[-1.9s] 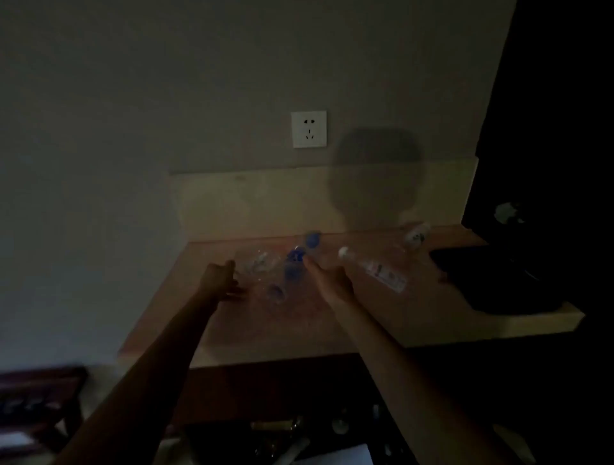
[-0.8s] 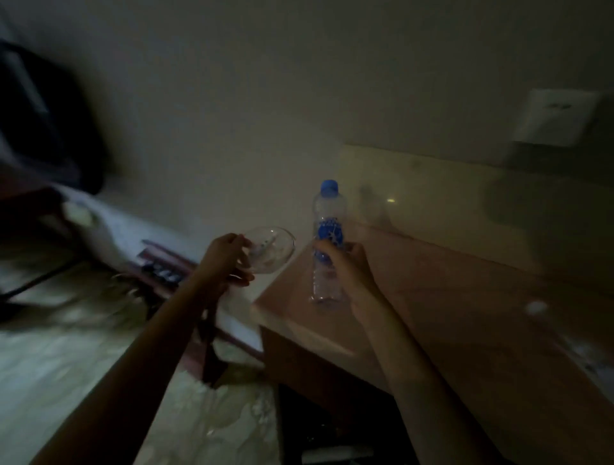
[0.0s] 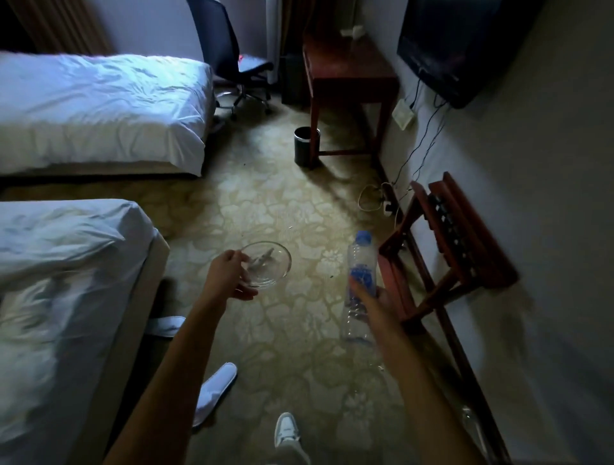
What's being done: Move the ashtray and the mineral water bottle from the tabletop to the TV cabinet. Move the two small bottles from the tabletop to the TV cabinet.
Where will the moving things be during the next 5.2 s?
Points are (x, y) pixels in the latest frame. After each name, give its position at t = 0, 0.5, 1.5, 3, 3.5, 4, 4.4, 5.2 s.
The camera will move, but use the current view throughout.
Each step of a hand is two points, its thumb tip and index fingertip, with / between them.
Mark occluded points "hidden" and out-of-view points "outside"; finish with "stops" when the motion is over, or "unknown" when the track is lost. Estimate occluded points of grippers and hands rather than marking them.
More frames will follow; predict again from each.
clear glass ashtray: (265, 264) (239, 212) (244, 84) (339, 85) (338, 75) (337, 65) (337, 65) hidden
mineral water bottle with blue cap and label: (361, 287) (299, 213) (275, 68) (342, 51) (340, 54) (340, 53) (340, 53) hidden
left hand: (239, 256)/(251, 262) (219, 204)/(229, 209) (232, 71)/(237, 76) (335, 63)/(336, 67) unknown
right hand: (344, 278)/(348, 290) (289, 217)/(295, 219) (268, 69)/(281, 77) (335, 58)/(348, 63) (333, 63)/(344, 67) (299, 85)/(300, 89) (257, 99)/(255, 98) (244, 137)/(244, 138)

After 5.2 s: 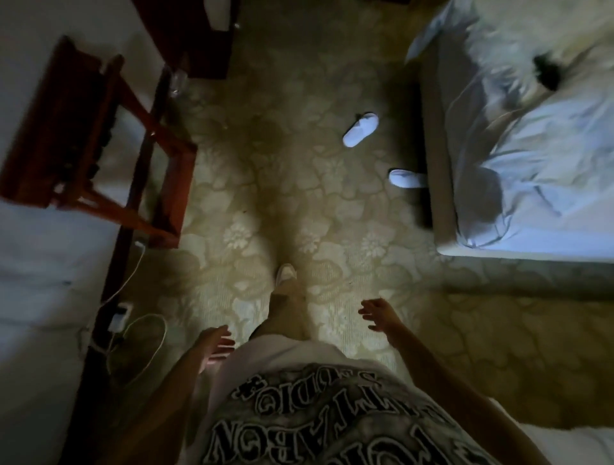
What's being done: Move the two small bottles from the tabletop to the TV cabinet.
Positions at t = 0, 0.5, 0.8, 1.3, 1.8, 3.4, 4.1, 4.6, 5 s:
left hand: (230, 328)/(234, 341) (280, 103)/(284, 116) (262, 87)/(265, 103) (264, 6)/(267, 20) outside outside outside outside outside
right hand: (362, 304)/(362, 308) (374, 210)/(370, 214) (366, 92)/(363, 96) outside/(355, 2) outside outside outside outside outside

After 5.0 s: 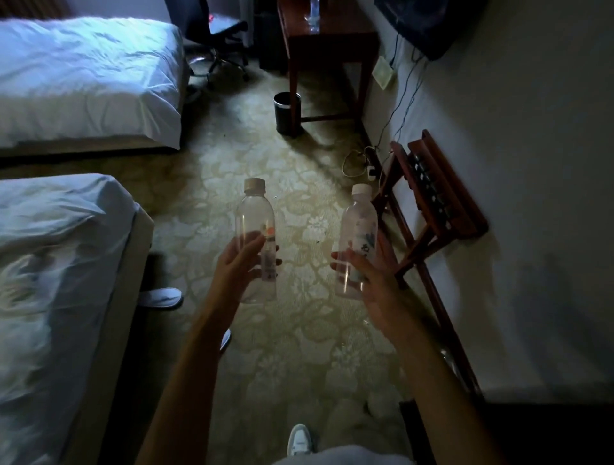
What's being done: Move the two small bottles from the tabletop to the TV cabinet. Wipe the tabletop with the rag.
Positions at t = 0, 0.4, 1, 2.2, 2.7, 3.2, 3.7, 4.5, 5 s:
small white-capped bottle with orange-marked label: (255, 242) (254, 159) (210, 84) outside outside (299, 13) (299, 18) (299, 18) hidden
small white-capped bottle with white and teal label: (357, 243) (309, 150) (246, 68) outside outside (298, 12) (298, 12) (298, 12) hidden
left hand: (264, 240)/(268, 237) (263, 146)/(261, 157) (215, 71)/(215, 82) outside outside (294, 10)/(301, 6) (289, 21)/(290, 20) (265, 62)/(265, 67) (265, 90)/(263, 89)
right hand: (343, 253)/(350, 241) (307, 156)/(302, 162) (245, 75)/(244, 84) outside/(281, 5) (286, 1)/(296, 5) (292, 20)/(302, 18) (290, 25)/(300, 28) (225, 75)/(222, 71) (215, 108)/(215, 106)

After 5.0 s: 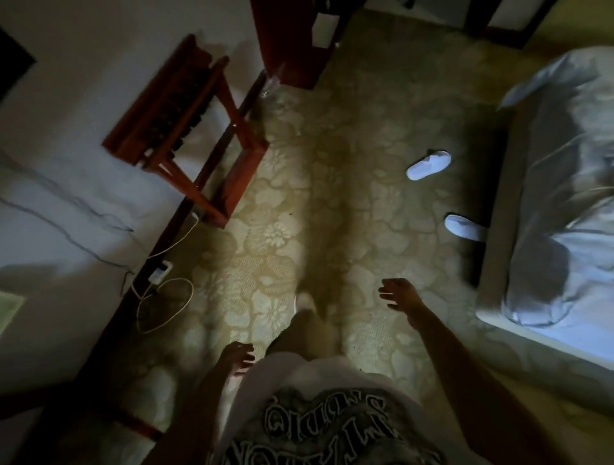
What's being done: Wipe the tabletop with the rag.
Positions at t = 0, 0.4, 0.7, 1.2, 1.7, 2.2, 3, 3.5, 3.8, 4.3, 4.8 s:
left hand: (252, 349)/(254, 356) (310, 193)/(308, 202) (351, 88)/(352, 92) (323, 47)/(320, 60) outside outside outside outside outside outside outside
right hand: (383, 282)/(383, 286) (424, 268)/(421, 280) (417, 181)/(413, 186) (421, 13)/(416, 14) outside outside outside outside outside outside outside

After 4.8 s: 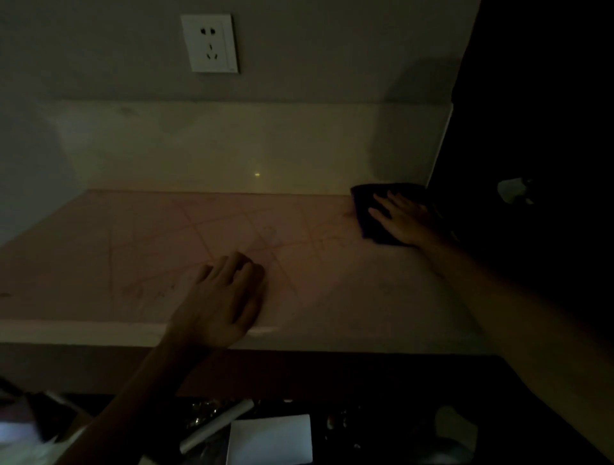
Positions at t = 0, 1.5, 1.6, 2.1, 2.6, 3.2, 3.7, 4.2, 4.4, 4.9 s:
dark blue rag: (393, 214) (336, 310) (340, 297) (342, 219) (259, 305) (241, 237) (189, 273) (196, 224) (138, 286) (153, 233)
left hand: (260, 295)/(258, 280) (202, 295)/(208, 277) (201, 295)/(207, 277) (197, 295)/(208, 275) (138, 296)/(148, 278) (128, 287)/(143, 271) (81, 279)/(106, 263) (77, 281)/(108, 263) (62, 274)/(91, 265) (9, 278)/(41, 262)
right hand: (371, 212)/(376, 197) (311, 308)/(310, 273) (316, 289)/(314, 259) (313, 216)/(322, 201) (226, 298)/(236, 265) (217, 234)/(222, 216) (160, 269)/(171, 245) (168, 223)/(176, 207) (106, 283)/(116, 254) (119, 227)/(134, 211)

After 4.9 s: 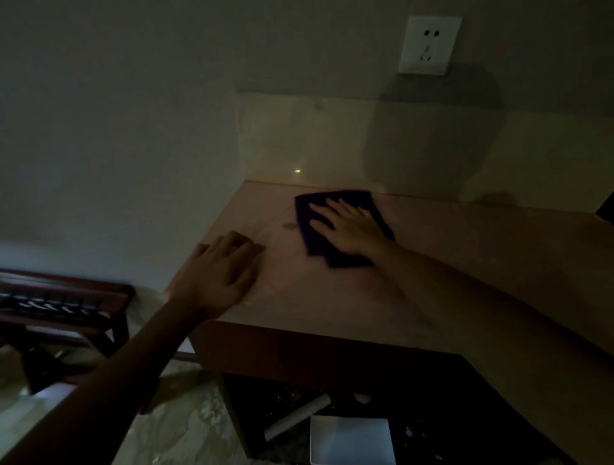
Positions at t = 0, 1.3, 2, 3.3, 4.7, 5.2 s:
dark blue rag: (341, 228) (276, 210) (254, 222) (335, 212) (395, 211) (579, 237)
left hand: (257, 263)/(260, 249) (215, 254)/(221, 238) (214, 248)/(212, 246) (245, 264)/(245, 250) (383, 274)/(377, 257) (332, 285)/(329, 261)
right hand: (313, 220)/(313, 205) (250, 203)/(253, 189) (225, 216)/(226, 200) (310, 209)/(311, 193) (380, 211)/(371, 192) (557, 229)/(553, 212)

